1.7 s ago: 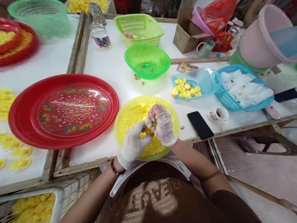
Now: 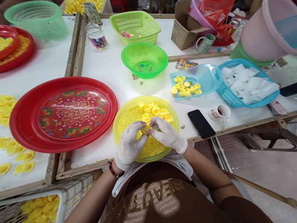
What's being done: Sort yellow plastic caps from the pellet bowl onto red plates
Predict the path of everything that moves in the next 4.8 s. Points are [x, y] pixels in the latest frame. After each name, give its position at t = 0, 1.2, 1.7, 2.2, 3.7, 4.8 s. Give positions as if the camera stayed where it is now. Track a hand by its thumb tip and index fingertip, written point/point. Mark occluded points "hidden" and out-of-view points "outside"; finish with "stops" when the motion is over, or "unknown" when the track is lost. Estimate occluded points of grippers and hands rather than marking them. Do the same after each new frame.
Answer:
yellow plastic cap: [146, 131] [107, 116] stops
yellow plastic cap: hidden [142, 133] [150, 135] [145, 134] [136, 133] [99, 123]
left hand: [145, 132]/[145, 128] [143, 137]/[141, 132] [150, 137]/[149, 134] [147, 137]/[146, 131] [139, 134]/[140, 127] [103, 125]/[100, 124]
right hand: [149, 131]/[152, 128] [143, 145]/[147, 143] [158, 109]/[155, 122] [161, 111]/[159, 123] [139, 132]/[142, 130] [138, 153]/[142, 145]

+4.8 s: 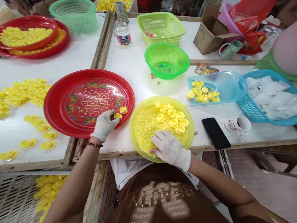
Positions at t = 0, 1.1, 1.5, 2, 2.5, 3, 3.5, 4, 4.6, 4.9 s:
yellow plastic cap: hidden [163, 131] [162, 131] [106, 119] [109, 120] [112, 121] stops
yellow plastic cap: hidden hidden hidden hidden hidden hidden [160, 119] [159, 120] [158, 122] [147, 120]
left hand: [119, 118]/[116, 116] [162, 134]/[163, 131] [164, 135]/[162, 130] [107, 121]/[103, 119] [137, 111]/[136, 108] [157, 119]/[159, 116] [159, 122]/[154, 118] [158, 123]/[157, 118] [158, 124]/[157, 120] [148, 123]/[145, 116]
right hand: [151, 151]/[154, 144] [176, 108]/[172, 119] [180, 110]/[176, 121] [152, 146]/[156, 142] [155, 132]/[159, 137] [171, 117]/[170, 125] [165, 93]/[166, 102] [168, 93]/[167, 103] [159, 117]/[159, 123] [163, 117]/[163, 124]

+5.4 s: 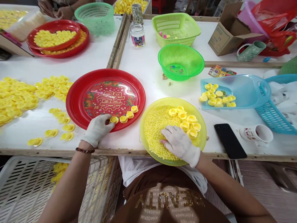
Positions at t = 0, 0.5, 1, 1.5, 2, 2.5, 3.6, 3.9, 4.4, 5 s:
yellow plastic cap: hidden hidden hidden [170, 124] [173, 130] [155, 125] [110, 122] stops
yellow plastic cap: hidden hidden hidden hidden hidden hidden hidden hidden [178, 120] [173, 128]
left hand: [116, 123]/[111, 124] [130, 111]/[129, 113] [153, 113]/[154, 113] [170, 127]/[171, 123] [172, 135]/[173, 130] [157, 130]/[156, 121] [108, 125]/[108, 121] [155, 113]/[155, 112] [171, 123]/[173, 119] [167, 131]/[169, 121]
right hand: [162, 140]/[164, 137] [158, 141]/[164, 146] [173, 123]/[174, 130] [187, 109]/[184, 120] [190, 106]/[185, 117] [176, 120]/[177, 129] [158, 139]/[160, 133] [155, 144]/[160, 144] [189, 112]/[187, 123] [187, 112]/[186, 122]

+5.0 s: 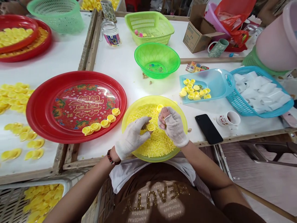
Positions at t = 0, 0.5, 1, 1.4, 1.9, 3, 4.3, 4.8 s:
yellow plastic cap: [151, 126] [151, 128] [84, 119] [79, 130] stops
yellow plastic cap: hidden hidden hidden hidden [159, 108] [126, 120] [68, 131] [68, 131]
yellow plastic cap: hidden hidden hidden hidden hidden hidden [171, 128] [159, 129]
left hand: [149, 131]/[151, 120] [150, 133]/[150, 126] [86, 122]/[83, 114] [82, 130]/[82, 122] [157, 111]/[158, 108] [127, 124]/[127, 116] [175, 128]/[173, 121] [157, 134]/[158, 127]
right hand: [163, 109]/[165, 118] [151, 120]/[153, 126] [145, 131]/[146, 132] [139, 148]/[146, 147] [164, 112]/[163, 121] [151, 128]/[153, 133] [195, 98]/[186, 112] [176, 103]/[169, 114]

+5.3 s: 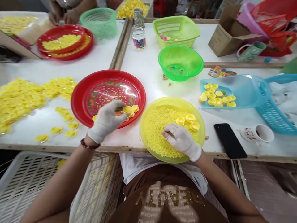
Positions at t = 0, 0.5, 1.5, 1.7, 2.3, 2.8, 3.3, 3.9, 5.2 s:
yellow plastic cap: [128, 110] [90, 115] stops
yellow plastic cap: hidden hidden [181, 126] [178, 126] [166, 127] [144, 117] [84, 109] [91, 108] [91, 108]
yellow plastic cap: hidden hidden hidden hidden hidden hidden hidden [180, 113] [164, 125]
left hand: [129, 114]/[126, 108] [87, 118]/[90, 112] [176, 130]/[179, 126] [174, 130]/[176, 125] [165, 130]/[165, 125] [147, 121]/[148, 113] [84, 109]/[85, 106] [180, 116]/[185, 110] [166, 128]/[168, 123]
right hand: [163, 133]/[166, 137] [159, 139]/[160, 136] [194, 104]/[189, 117] [195, 106]/[191, 118] [168, 119]/[170, 126] [168, 122]/[170, 128] [159, 134]/[160, 130] [166, 129]/[170, 135] [169, 126]/[169, 124]

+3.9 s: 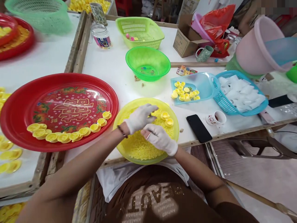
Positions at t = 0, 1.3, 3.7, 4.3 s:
yellow plastic cap: [155, 114] [140, 129] hidden [105, 106]
yellow plastic cap: hidden [168, 121] [159, 120] [140, 127]
left hand: [155, 116]/[159, 110] [141, 131]/[143, 126] [129, 116]/[127, 104] [137, 131]/[138, 123]
right hand: [141, 133]/[146, 138] [144, 129]/[145, 127] [164, 123]/[157, 119] [142, 131]/[147, 135]

